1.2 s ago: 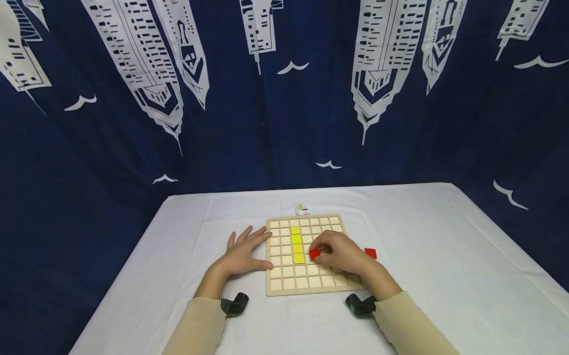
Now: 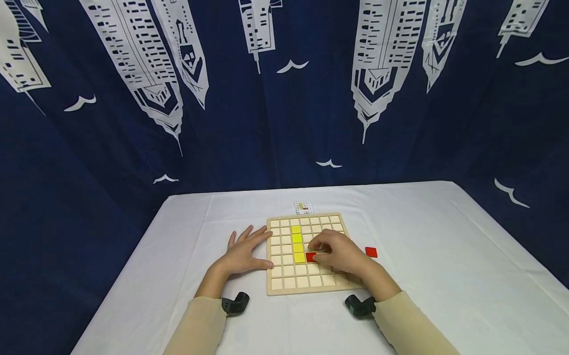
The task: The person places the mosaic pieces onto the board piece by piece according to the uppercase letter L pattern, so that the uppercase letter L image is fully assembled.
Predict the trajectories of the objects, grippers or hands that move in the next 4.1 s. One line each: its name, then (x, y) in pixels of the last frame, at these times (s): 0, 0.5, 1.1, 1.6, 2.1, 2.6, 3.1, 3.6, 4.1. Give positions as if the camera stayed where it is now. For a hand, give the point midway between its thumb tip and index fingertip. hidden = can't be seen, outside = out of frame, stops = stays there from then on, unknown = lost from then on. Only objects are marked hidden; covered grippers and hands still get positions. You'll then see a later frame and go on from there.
red square mosaic tile: (372, 252) (372, 252) (372, 252) (372, 252) (371, 251) (370, 251) (363, 247) (350, 243) (333, 252)
right hand: (318, 255) (331, 246) (354, 240) (367, 247) (373, 253) (373, 252) (367, 248) (354, 245) (337, 254)

